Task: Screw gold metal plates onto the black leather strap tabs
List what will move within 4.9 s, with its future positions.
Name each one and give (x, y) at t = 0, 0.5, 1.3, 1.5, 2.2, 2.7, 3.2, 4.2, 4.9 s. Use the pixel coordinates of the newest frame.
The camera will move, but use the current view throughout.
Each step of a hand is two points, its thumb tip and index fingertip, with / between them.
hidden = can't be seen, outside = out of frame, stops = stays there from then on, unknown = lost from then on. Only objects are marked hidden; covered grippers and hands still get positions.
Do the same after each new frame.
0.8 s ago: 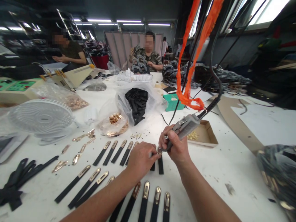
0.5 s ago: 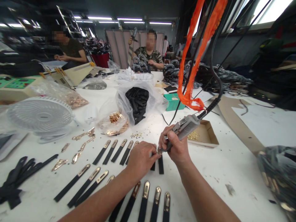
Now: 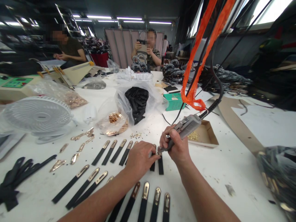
grey electric screwdriver: (183, 130) (184, 130) (171, 126) (170, 126) (160, 126) (163, 127) (150, 114) (159, 122) (157, 121)
left hand: (157, 156)/(155, 155) (156, 160)/(158, 156) (158, 163)/(159, 153) (158, 163)/(159, 154) (157, 164)/(158, 155) (159, 164)/(158, 156) (142, 161)/(146, 157) (139, 147)/(140, 147) (136, 147)/(136, 151)
right hand: (171, 131)/(168, 136) (170, 126)/(170, 133) (159, 124)/(159, 130) (157, 125)/(158, 130) (147, 130)/(152, 137) (150, 130)/(153, 136) (138, 113)/(141, 120) (155, 114)/(151, 123) (148, 116)/(146, 124)

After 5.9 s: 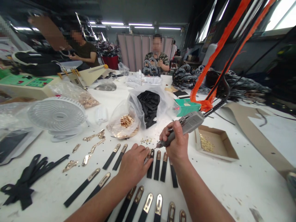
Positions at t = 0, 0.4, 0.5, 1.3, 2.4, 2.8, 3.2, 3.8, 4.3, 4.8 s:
grey electric screwdriver: (183, 127) (187, 126) (187, 126) (188, 125) (182, 127) (178, 127) (173, 129) (161, 130) (164, 132) (191, 129)
left hand: (150, 157)/(150, 154) (154, 161)/(153, 158) (154, 161)/(153, 158) (154, 155)/(154, 156) stops
right hand: (175, 121)/(169, 128) (179, 120)/(173, 126) (179, 119)/(173, 126) (181, 119)/(174, 125) (171, 121)/(168, 128) (167, 124)/(165, 130) (162, 127)/(161, 133) (147, 133)/(153, 140) (151, 134)/(155, 141) (171, 126)/(172, 133)

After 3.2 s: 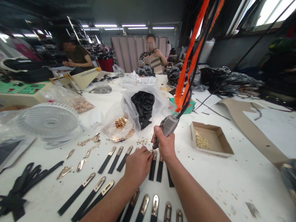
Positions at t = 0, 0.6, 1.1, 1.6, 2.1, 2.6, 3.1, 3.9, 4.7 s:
grey electric screwdriver: (166, 128) (154, 130) (158, 132) (181, 128) outside outside hidden hidden hidden
left hand: (149, 154)/(150, 159) (149, 155)/(151, 157) (149, 156)/(151, 158) (149, 155)/(149, 159) (150, 155)/(151, 153) outside outside outside outside
right hand: (155, 127)/(155, 134) (141, 134)/(147, 141) (144, 135)/(149, 141) (161, 126)/(164, 133) outside/(295, 208) (284, 197)/(278, 204) unknown

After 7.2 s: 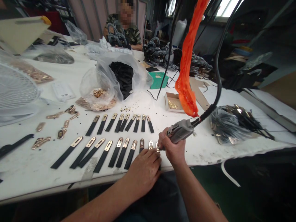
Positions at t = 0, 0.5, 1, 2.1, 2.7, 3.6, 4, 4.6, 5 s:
grey electric screwdriver: (177, 133) (169, 133) (174, 131) (200, 143) (193, 143) (173, 130) (170, 129) (163, 130) (159, 128)
left hand: (162, 171)/(162, 162) (161, 167)/(162, 164) (162, 168)/(162, 165) (161, 161)/(160, 157) (159, 160)/(156, 161) (151, 160)/(152, 157) (152, 160)/(151, 157) (151, 159)/(152, 155) (150, 157)/(152, 154)
right hand: (159, 132)/(163, 140) (153, 138)/(161, 142) (160, 137)/(164, 139) (184, 141)/(180, 148) (175, 143)/(173, 148) (157, 129)/(158, 135) (154, 129)/(155, 135) (145, 134)/(151, 141) (144, 133)/(151, 138)

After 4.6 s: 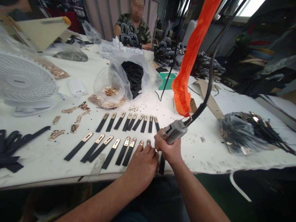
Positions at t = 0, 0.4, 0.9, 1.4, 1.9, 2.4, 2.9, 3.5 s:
grey electric screwdriver: (173, 133) (169, 131) (215, 136) (219, 140) (208, 147) (214, 150) (215, 150) (197, 141)
left hand: (157, 161)/(158, 157) (156, 158)/(158, 156) (158, 159)/(158, 159) (161, 161)/(162, 157) (166, 167)/(161, 165) (164, 165)/(161, 168) (165, 166)/(162, 169) (151, 160)/(150, 161)
right hand: (154, 136)/(159, 143) (154, 134)/(160, 140) (199, 131)/(197, 137) (203, 133)/(200, 141) (192, 142)/(185, 148) (198, 144)/(190, 150) (201, 146)/(192, 152) (181, 135)/(178, 143)

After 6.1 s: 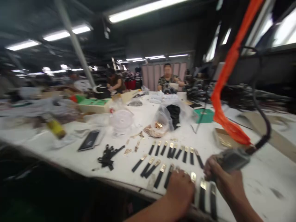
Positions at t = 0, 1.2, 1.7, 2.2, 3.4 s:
grey electric screwdriver: (230, 162) (255, 160) (236, 160) (216, 159) (215, 156)
left hand: (195, 189)/(192, 188) (193, 180)/(197, 180) unknown
right hand: (207, 160)/(211, 166) (233, 151)/(236, 159) unknown

